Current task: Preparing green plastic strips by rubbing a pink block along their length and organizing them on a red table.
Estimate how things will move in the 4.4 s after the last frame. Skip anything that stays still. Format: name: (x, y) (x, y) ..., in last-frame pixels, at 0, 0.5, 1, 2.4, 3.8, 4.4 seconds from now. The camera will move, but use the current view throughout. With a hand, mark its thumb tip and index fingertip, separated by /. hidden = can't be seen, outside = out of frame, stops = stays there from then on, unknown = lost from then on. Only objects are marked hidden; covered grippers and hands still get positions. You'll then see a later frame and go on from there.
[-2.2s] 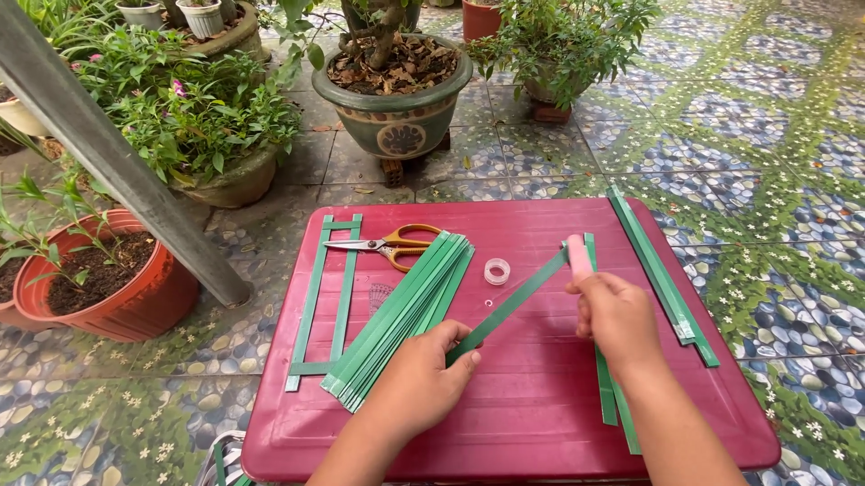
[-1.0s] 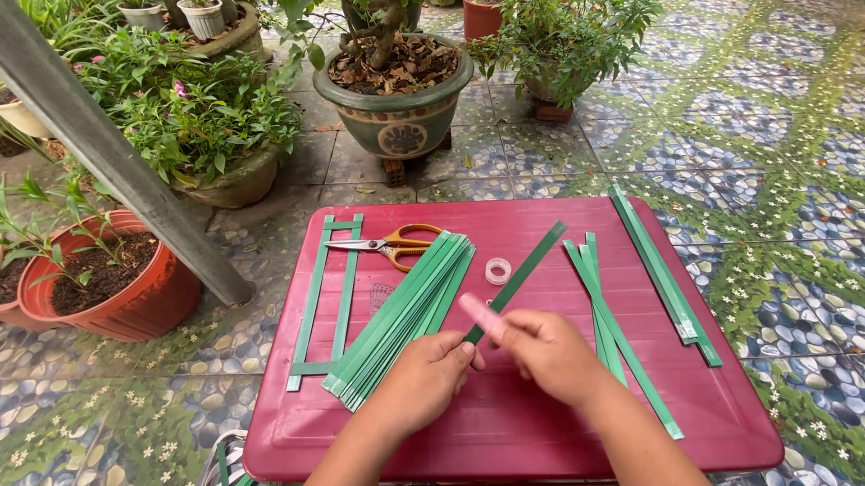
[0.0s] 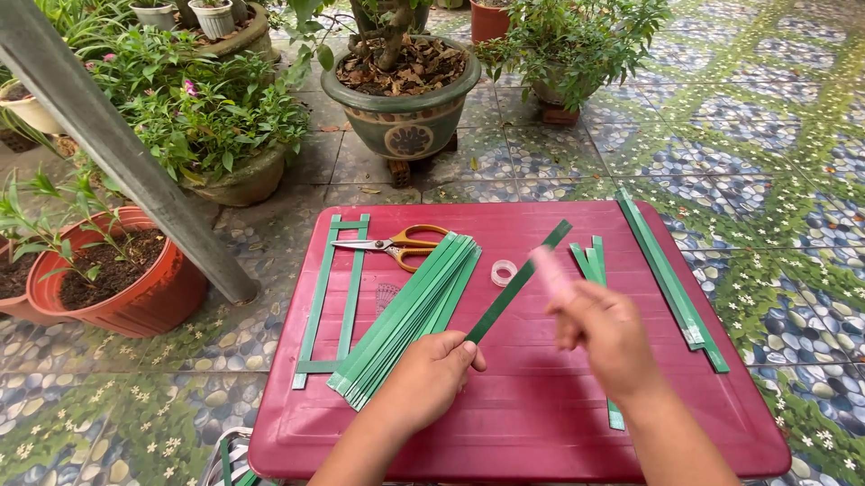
pink block: (551, 273) (562, 265) (514, 288) (567, 292) (551, 297) (548, 297)
green plastic strip: (496, 309) (490, 297) (513, 323) (607, 323) stops
left hand: (469, 345)/(479, 372) (463, 345)/(482, 359) (492, 355)/(498, 362) (424, 354)/(426, 334) (412, 357)/(422, 333) (430, 362)/(431, 342)
right hand: (562, 292)/(550, 313) (566, 285)/(554, 301) (518, 307)/(506, 325) (577, 305)/(585, 327) (557, 308)/(580, 339) (557, 310)/(574, 340)

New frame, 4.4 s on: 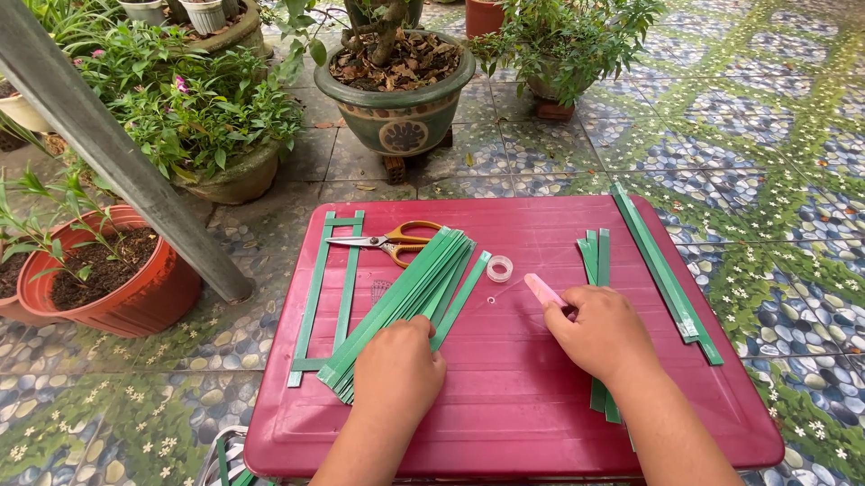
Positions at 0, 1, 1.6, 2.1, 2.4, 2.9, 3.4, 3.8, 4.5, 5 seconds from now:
pink block: (543, 292) (465, 329) (574, 251) (571, 258) (478, 313) (534, 273) (580, 256) (502, 298) (473, 325) (525, 282)
green plastic strip: (445, 324) (483, 314) (482, 321) (484, 324) (487, 311) (485, 311) (484, 325) (479, 301) (496, 290) (486, 311)
left hand: (426, 358)/(426, 338) (455, 342)/(461, 348) (453, 343)/(461, 356) (459, 345)/(465, 360) (459, 341)/(460, 358) (458, 340)/(466, 352) (473, 351)/(469, 363) (455, 330)/(480, 335) (455, 322)/(463, 351) (460, 336)/(475, 350)
right hand: (552, 304)/(569, 334) (479, 345)/(486, 367) (582, 270)/(565, 291) (576, 276)/(565, 295) (486, 326)/(488, 352) (542, 295)/(535, 316) (587, 274)/(573, 293) (517, 314)/(508, 338) (487, 341)/(497, 366) (532, 294)/(533, 321)

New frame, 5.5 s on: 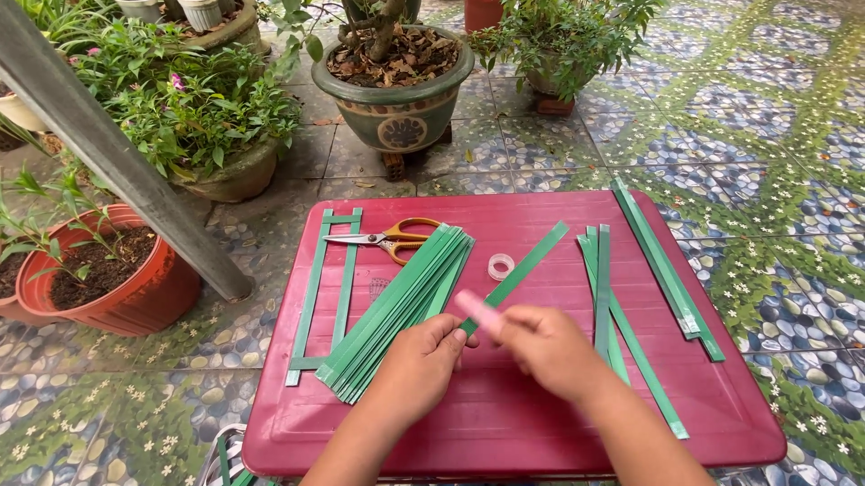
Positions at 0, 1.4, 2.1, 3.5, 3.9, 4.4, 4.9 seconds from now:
pink block: (480, 313) (593, 246) (510, 319) (567, 253) (528, 275) (493, 304) (477, 329)
green plastic strip: (492, 301) (497, 297) (543, 376) (478, 332) (479, 338) (478, 332) (486, 326)
left hand: (461, 333)/(474, 350) (458, 332)/(476, 347) (468, 323)/(465, 299) (469, 343)/(487, 363) (470, 352)/(483, 376) (472, 344)/(479, 371) (477, 348)/(482, 374)
right hand: (485, 321)/(487, 348) (594, 266)/(579, 281) (533, 331)/(531, 356) (574, 272)/(558, 293) (537, 293)/(531, 313) (500, 314)/(506, 342) (491, 340)/(495, 369)

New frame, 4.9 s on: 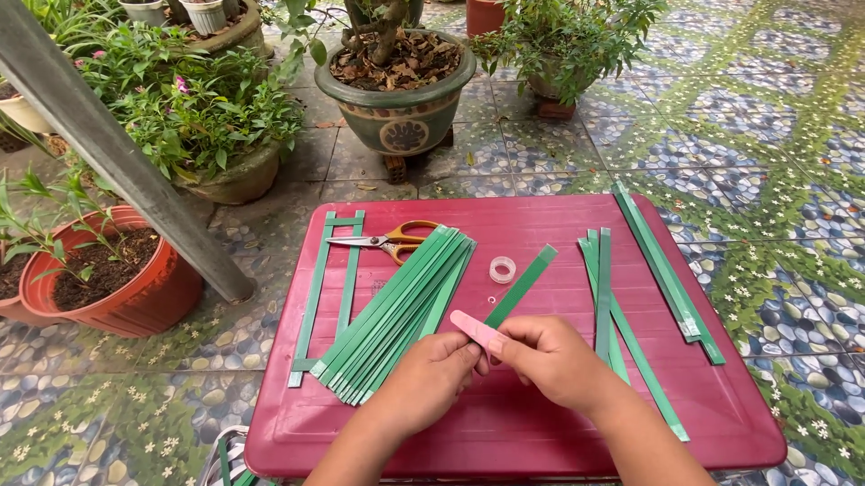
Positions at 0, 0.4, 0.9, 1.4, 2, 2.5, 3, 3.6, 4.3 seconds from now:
pink block: (477, 331) (575, 257) (480, 323) (544, 270) (531, 278) (548, 269) (545, 266) (514, 297) (584, 290)
green plastic strip: (487, 328) (475, 313) (492, 315) (475, 322) (474, 319) (478, 320) (461, 315) (511, 320) (602, 310)
left hand: (477, 350)/(482, 375) (453, 322)/(483, 351) (472, 338)/(475, 361) (461, 334)/(480, 349) (461, 333)/(478, 348) (464, 334)/(483, 350) (456, 327)/(474, 331) (457, 320)/(459, 313) (411, 348)/(410, 339)
right hand: (491, 342)/(495, 370) (584, 274)/(572, 296) (498, 336)/(501, 361) (555, 289)/(549, 315) (539, 293)/(536, 322) (559, 285)/(549, 310) (553, 286)/(538, 305) (521, 314)/(507, 322) (585, 287)/(615, 334)

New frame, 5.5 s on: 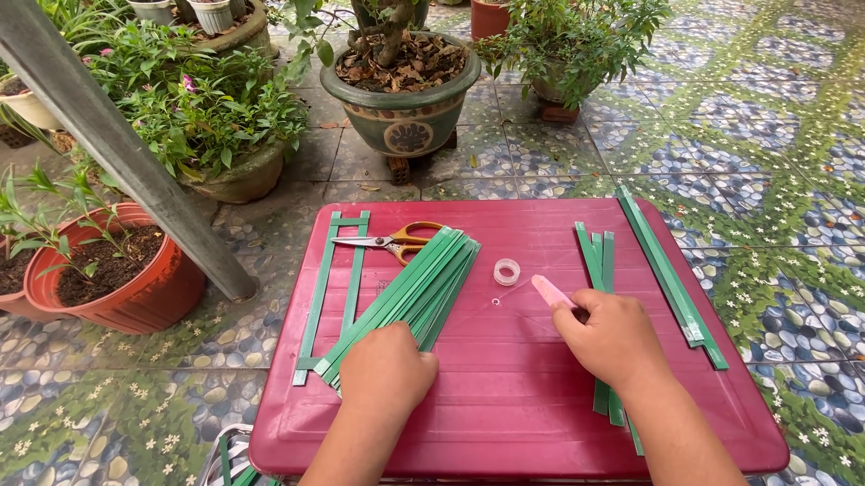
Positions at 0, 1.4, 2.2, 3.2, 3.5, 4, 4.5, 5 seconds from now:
pink block: (551, 293) (485, 322) (548, 270) (567, 262) (492, 323) (535, 286) (603, 251) (578, 257)
green plastic strip: hidden (520, 300) (505, 323) (480, 298) (512, 297) (505, 301) (501, 306) (498, 322)
left hand: (413, 359)/(405, 362) (478, 345)/(481, 356) (477, 349)/(483, 359) (472, 339)/(477, 339) (480, 345)/(497, 367) (475, 344)/(488, 374) (474, 344)/(484, 377) (478, 353)/(486, 384)
right hand: (559, 304)/(585, 338) (499, 339)/(501, 363) (562, 293)/(547, 305) (579, 282)/(563, 302) (501, 333)/(502, 365) (543, 307)/(537, 333) (612, 268)/(592, 289) (585, 276)/(570, 294)

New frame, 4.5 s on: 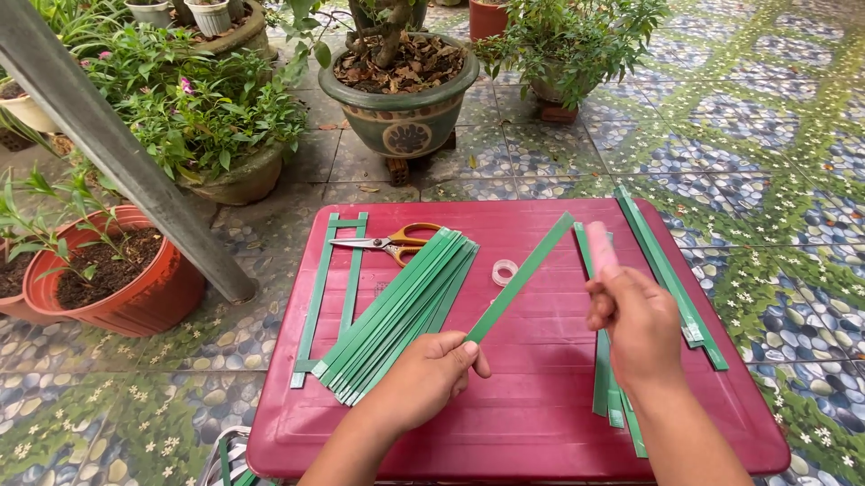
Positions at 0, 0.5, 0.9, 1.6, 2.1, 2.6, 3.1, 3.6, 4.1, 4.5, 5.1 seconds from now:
pink block: (601, 251) (576, 257) (484, 323) (612, 245) (521, 364) (503, 316) (510, 295) (488, 329) (524, 294) (550, 271) (535, 281)
green plastic strip: (499, 306) (496, 323) (502, 311) (531, 369) (576, 409) (505, 357) (498, 333) (507, 314) (491, 311) (497, 328) (493, 326)
left hand: (472, 345)/(482, 378) (476, 354)/(485, 386) (482, 352)/(486, 383) (502, 404)/(505, 443) (504, 386)/(505, 396) (473, 318)/(426, 287) (488, 359)/(496, 334) (475, 348)/(479, 367) (467, 337)/(485, 343) (475, 348)/(493, 354) (471, 349)/(490, 347)
right hand: (610, 268)/(590, 289) (583, 276)/(568, 294) (494, 334)/(490, 359) (623, 262)/(610, 281) (544, 373)/(548, 396) (513, 329)/(508, 352) (521, 316)/(501, 327) (505, 343)/(507, 365) (530, 305)/(528, 337) (562, 289)/(551, 313) (547, 299)/(539, 319)

